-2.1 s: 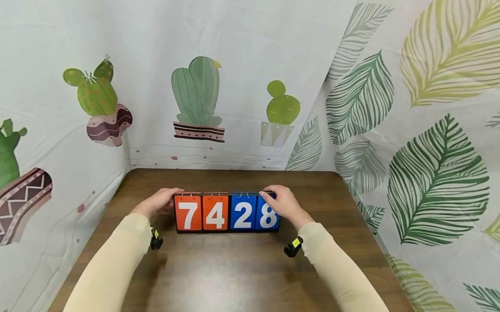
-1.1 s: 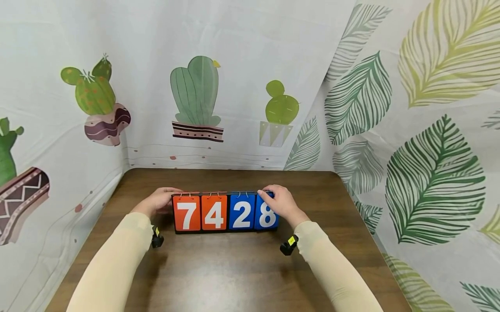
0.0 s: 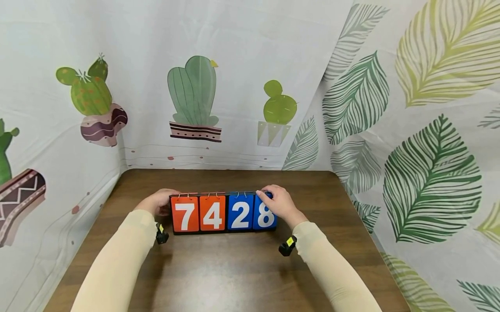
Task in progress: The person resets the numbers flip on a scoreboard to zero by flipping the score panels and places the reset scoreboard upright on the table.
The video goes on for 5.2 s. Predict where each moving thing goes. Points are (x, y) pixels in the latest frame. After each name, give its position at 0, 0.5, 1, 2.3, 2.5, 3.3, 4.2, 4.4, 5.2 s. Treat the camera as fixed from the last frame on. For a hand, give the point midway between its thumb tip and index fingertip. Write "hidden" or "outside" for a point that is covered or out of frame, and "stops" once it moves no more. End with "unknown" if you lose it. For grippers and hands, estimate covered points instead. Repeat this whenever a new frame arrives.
orange number card 5: hidden (184, 191) (185, 182) (182, 173) (181, 177) (183, 197) (184, 216) stops
left hand: (178, 196) (173, 184) (169, 171) (175, 166) (175, 171) (176, 203) (185, 233) (184, 235) (187, 231)

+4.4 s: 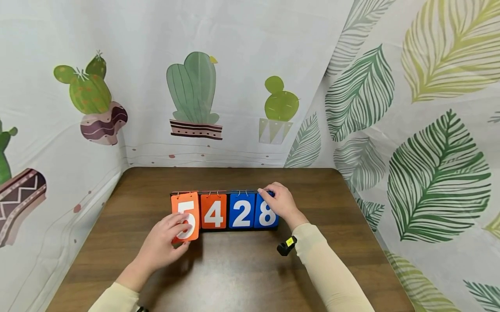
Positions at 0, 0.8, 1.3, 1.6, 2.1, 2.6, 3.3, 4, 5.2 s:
left hand: (185, 234) (188, 230) (191, 226) (181, 208) (166, 186) (173, 189) (172, 198) (175, 197) (173, 170)

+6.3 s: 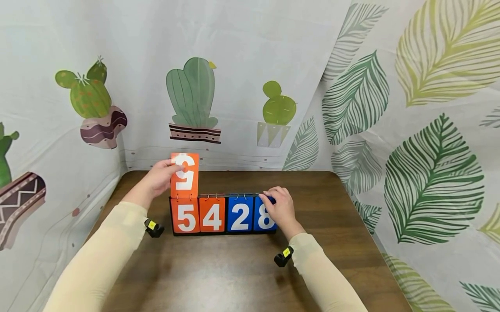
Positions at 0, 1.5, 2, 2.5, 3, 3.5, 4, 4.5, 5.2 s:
orange number card 4: (184, 175) (181, 201) (181, 215) (184, 219) (185, 218) stops
left hand: (181, 163) (182, 208) (184, 227) (189, 234) (190, 234) (190, 231) (190, 229) (187, 199) (181, 186)

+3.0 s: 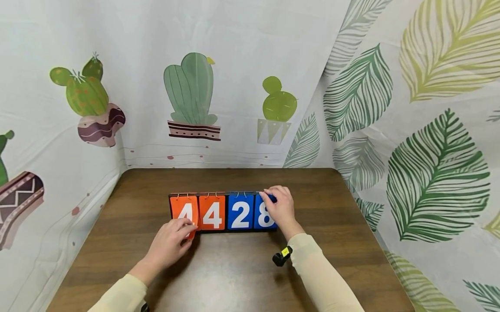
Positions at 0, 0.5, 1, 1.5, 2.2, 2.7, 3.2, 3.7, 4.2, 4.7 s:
left hand: (190, 233) (190, 230) (190, 228) (186, 197) (181, 185) unknown

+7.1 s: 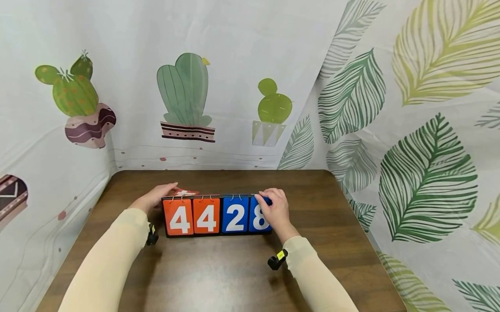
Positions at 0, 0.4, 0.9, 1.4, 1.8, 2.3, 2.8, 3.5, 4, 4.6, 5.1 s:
orange number card 3: (182, 192) (182, 184) (183, 178) (180, 175) (178, 175) (175, 182) (175, 193) (173, 212) (176, 220) (177, 220) (178, 216)
left hand: (172, 186) (171, 175) (172, 165) (171, 157) (170, 156) (170, 168) (168, 193) (171, 222) (177, 233) (179, 236) (183, 232)

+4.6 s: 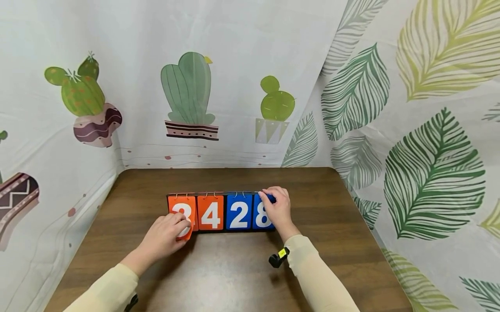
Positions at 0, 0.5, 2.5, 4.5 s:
left hand: (184, 233) (188, 228) (178, 196) unknown

